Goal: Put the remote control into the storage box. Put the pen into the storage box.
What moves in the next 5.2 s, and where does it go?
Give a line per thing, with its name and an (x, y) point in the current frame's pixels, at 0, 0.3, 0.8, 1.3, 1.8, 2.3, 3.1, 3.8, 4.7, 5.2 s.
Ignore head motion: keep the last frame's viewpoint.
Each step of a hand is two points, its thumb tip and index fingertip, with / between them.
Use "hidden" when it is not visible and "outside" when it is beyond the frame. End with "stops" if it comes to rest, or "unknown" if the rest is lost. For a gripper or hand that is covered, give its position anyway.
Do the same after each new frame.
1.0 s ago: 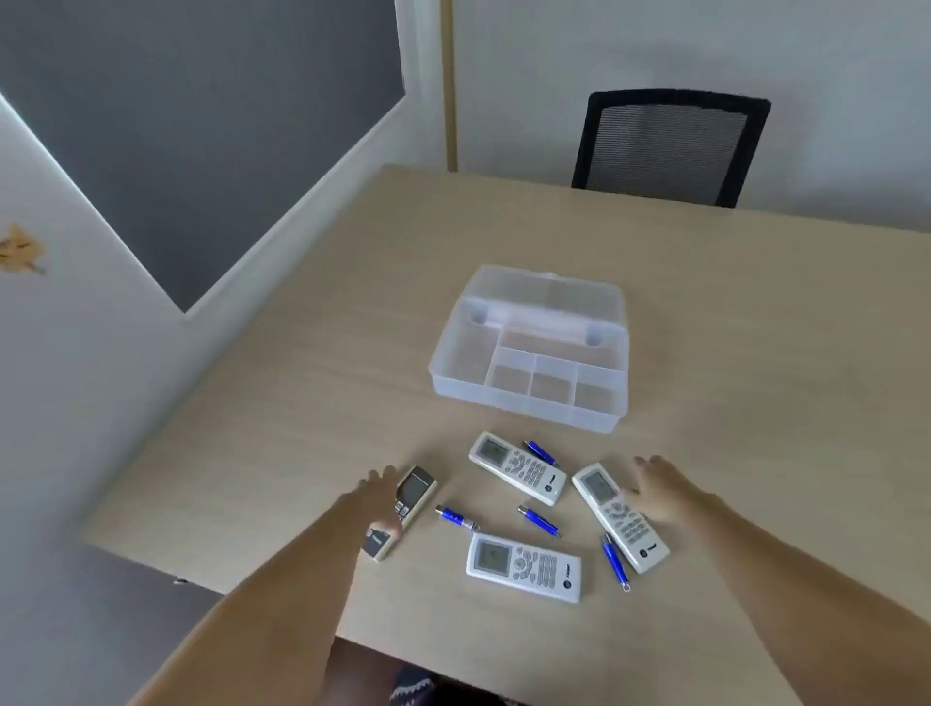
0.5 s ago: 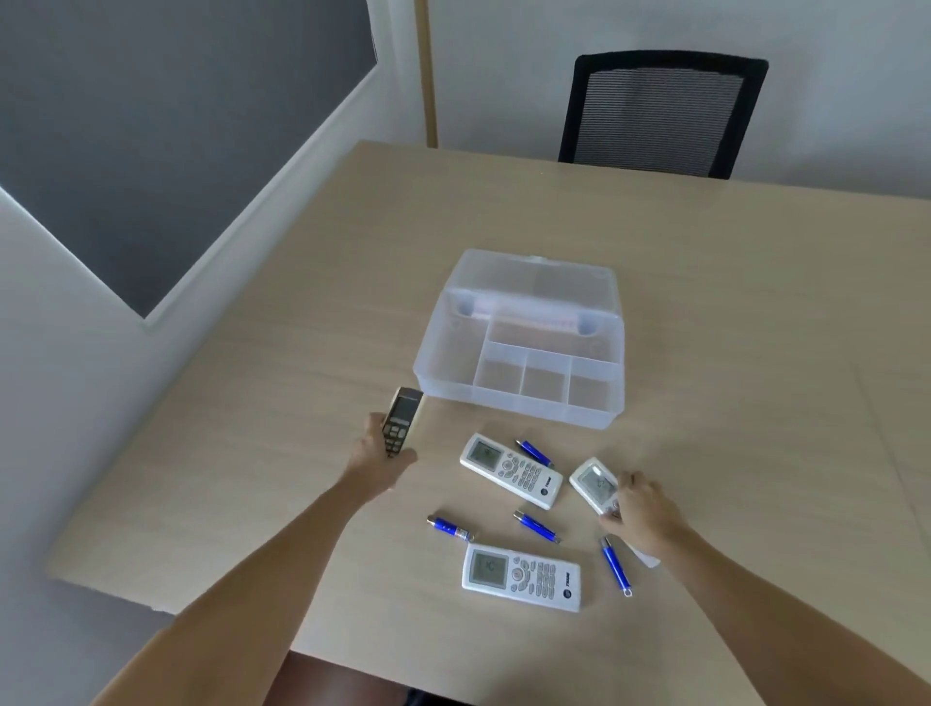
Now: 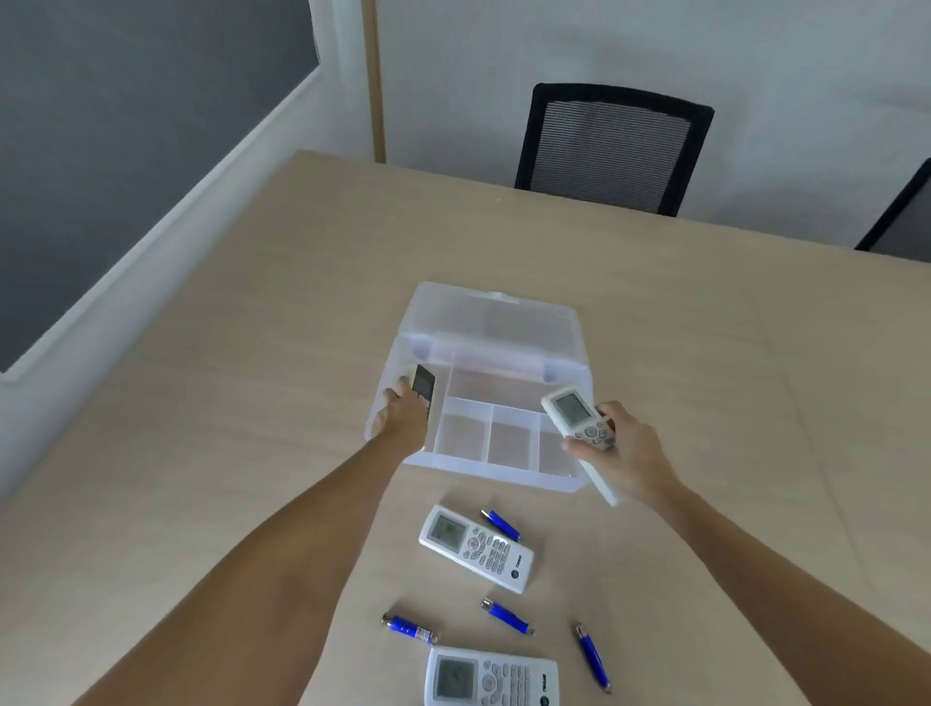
dark-faced remote control: (419, 400) (428, 407) (426, 406) (433, 419) stops
white remote control: (582, 441) (532, 387) (489, 399) (498, 400) (498, 400) (498, 400) hidden hidden hidden hidden
white remote control: (476, 547) (476, 547) (476, 547) (476, 548) (494, 513) (563, 388) (490, 397) hidden hidden hidden
white remote control: (492, 681) (492, 681) (492, 681) (492, 681) (500, 679) (464, 444) (436, 388) (477, 403) (499, 388) (499, 388)
blue pen: (500, 524) (500, 524) (500, 524) (500, 524) (500, 524) (500, 524) (500, 524) (500, 524) (512, 529) (607, 644)
blue pen: (410, 629) (410, 629) (410, 629) (410, 629) (410, 629) (410, 629) (410, 629) (410, 629) (424, 646) (512, 614)
left hand: (418, 403)/(403, 387) (419, 413)/(412, 406) (412, 407)/(409, 426) (405, 468)/(409, 444) outside/(474, 637) (460, 489)/(437, 449) (444, 414)/(415, 394) (465, 382)/(465, 391) (419, 635)/(421, 623) (501, 612)/(503, 583)
right hand: (567, 446)/(588, 425) (531, 362)/(536, 369) (488, 389)/(484, 390) (476, 532)/(488, 515) (498, 549)/(514, 520) (565, 396)/(573, 391) (514, 391)/(501, 382) (575, 428)/(585, 400) (529, 540)/(516, 519) (605, 671)/(637, 659)

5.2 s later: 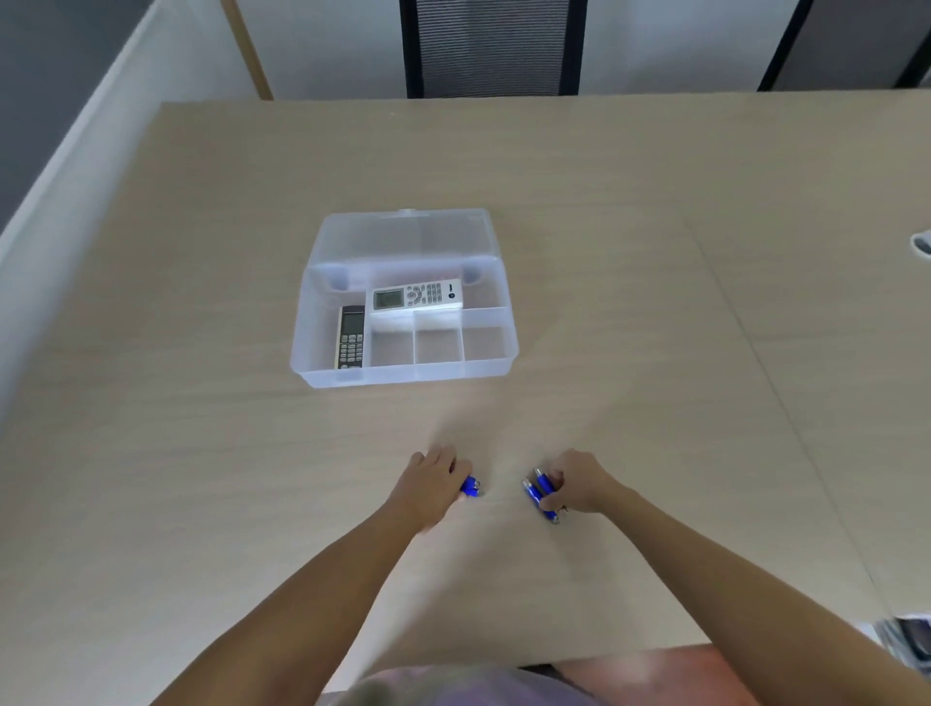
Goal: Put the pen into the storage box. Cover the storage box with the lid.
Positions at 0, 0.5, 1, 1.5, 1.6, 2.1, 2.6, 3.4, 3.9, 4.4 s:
blue pen: (547, 486) (513, 365) (474, 351) (497, 344) (497, 344) (497, 344) (497, 344) (497, 344) hidden hidden
blue pen: (467, 488) (400, 352) (392, 350) (474, 317) (492, 337) (416, 322) (472, 349) (472, 349) hidden hidden
blue pen: (471, 482) (407, 349) (401, 350) (477, 316) (496, 338) (426, 320) (488, 345) (488, 345) hidden hidden
blue pen: (540, 501) (501, 364) (468, 349) (469, 347) (469, 347) (469, 347) (469, 347) (469, 347) hidden hidden
translucent storage box lid: (404, 236) (404, 236) (404, 236) (404, 236) (404, 236) (404, 236) (394, 224) (402, 279) (403, 307) (390, 307)
left hand: (457, 488)/(456, 465) (410, 360)/(419, 357) (400, 353)/(416, 343) (467, 318)/(468, 326) (475, 334)/(492, 329) (408, 306)/(439, 311) (326, 323)/(283, 322) (221, 311)/(274, 334) (359, 371)/(306, 352) (338, 371)/(263, 350)
right hand: (550, 508)/(570, 489) (510, 376)/(528, 379) (476, 361)/(472, 354) (501, 294)/(508, 290) (501, 291)/(506, 287) (435, 254)/(439, 251) (464, 239)/(482, 245) (491, 246)/(490, 275) (462, 355)/(505, 316) (453, 311)/(490, 274)

